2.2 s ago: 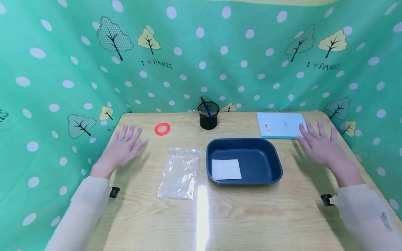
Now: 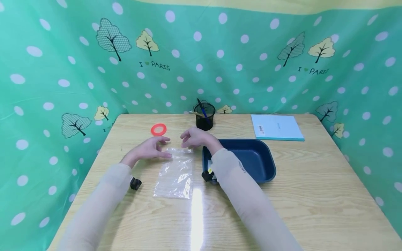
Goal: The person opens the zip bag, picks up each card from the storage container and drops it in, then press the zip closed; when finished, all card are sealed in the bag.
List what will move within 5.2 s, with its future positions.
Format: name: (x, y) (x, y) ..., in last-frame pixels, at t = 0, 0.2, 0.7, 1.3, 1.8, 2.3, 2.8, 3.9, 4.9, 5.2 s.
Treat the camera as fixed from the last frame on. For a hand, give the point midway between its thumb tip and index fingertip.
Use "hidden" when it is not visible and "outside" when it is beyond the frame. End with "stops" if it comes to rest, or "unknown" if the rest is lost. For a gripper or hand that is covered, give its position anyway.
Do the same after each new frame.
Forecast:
clear plastic zip bag: (175, 173) (175, 173) (173, 175) (169, 175) (167, 175) (171, 162) (177, 164) (184, 164) (198, 153) (197, 160)
left hand: (166, 149) (167, 151) (168, 153) (166, 153) (163, 152) (166, 138) (180, 141) (187, 137) (200, 132) (198, 136)
right hand: (179, 143) (180, 145) (181, 151) (178, 152) (173, 151) (177, 144) (194, 153) (203, 150) (209, 142) (210, 144)

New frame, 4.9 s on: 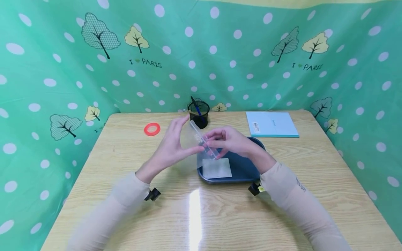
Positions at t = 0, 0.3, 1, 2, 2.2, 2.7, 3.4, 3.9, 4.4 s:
clear plastic zip bag: (192, 153) (190, 161) (193, 169) (191, 169) (190, 169) (190, 169) (194, 166) (196, 158) (196, 155)
left hand: (193, 132) (191, 135) (191, 143) (194, 143) (195, 143) (195, 140) (198, 145) (198, 146) (198, 150)
right hand: (203, 141) (204, 143) (206, 148) (204, 149) (205, 150) (207, 153) (204, 152) (202, 150) (199, 152)

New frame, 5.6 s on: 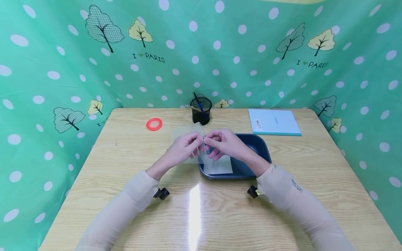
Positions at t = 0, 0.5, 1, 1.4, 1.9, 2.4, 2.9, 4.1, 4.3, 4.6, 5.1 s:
left hand: (200, 144) (197, 145) (202, 142) (197, 144) (203, 136) (204, 138) (199, 137) (195, 140) stops
right hand: (202, 142) (212, 135) (207, 140) (215, 134) (216, 132) (210, 135) (211, 136) (202, 148) (203, 148) (204, 146) (204, 144)

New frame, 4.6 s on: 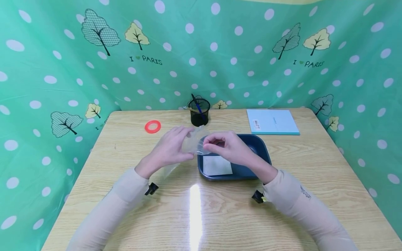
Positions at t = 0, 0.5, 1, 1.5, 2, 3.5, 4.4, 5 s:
clear plastic zip bag: (190, 144) (189, 143) (187, 142) (185, 145) (184, 150) (176, 158) stops
left hand: (191, 142) (192, 141) (189, 138) (186, 139) (186, 146) (179, 155) (176, 153) (176, 154)
right hand: (202, 148) (202, 145) (204, 141) (212, 139) (215, 144) (221, 161) stops

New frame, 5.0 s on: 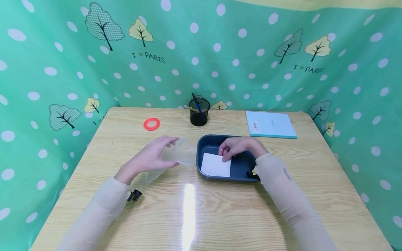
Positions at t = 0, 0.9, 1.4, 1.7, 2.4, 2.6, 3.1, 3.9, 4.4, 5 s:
clear plastic zip bag: (175, 155) (175, 154) (176, 152) (174, 150) (181, 148) (181, 148) (185, 149) (187, 150) (187, 150) (192, 150)
white card: (216, 165) (215, 161) (220, 158) (222, 143) (213, 145) (212, 146) (207, 146) (202, 144) (202, 144) (199, 146)
left hand: (176, 152) (176, 152) (176, 148) (175, 147) (183, 144) (185, 145) (189, 147) (193, 146) (193, 147) (197, 145)
right hand: (220, 160) (220, 158) (224, 150) (230, 139) (223, 140) (220, 140) (214, 139) (207, 135) (208, 133) (207, 130)

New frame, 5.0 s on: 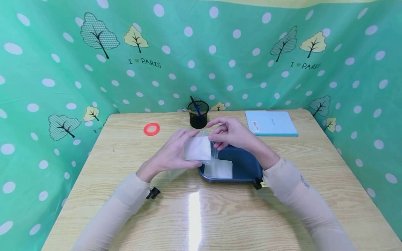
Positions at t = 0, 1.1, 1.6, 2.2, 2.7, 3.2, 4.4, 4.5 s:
clear plastic zip bag: (192, 153) (189, 150) (186, 151) (185, 152) (185, 152) (185, 152) (182, 154) (181, 154)
white card: (198, 149) (182, 150) (179, 151) (179, 153) (178, 153) (178, 153) (175, 155) (174, 155)
left hand: (197, 148) (192, 145) (188, 148) (188, 149) (188, 150) (188, 150) (185, 151) (185, 152)
right hand: (206, 133) (217, 149) (222, 161) (223, 166) (224, 165) (225, 165) (224, 160) (225, 160)

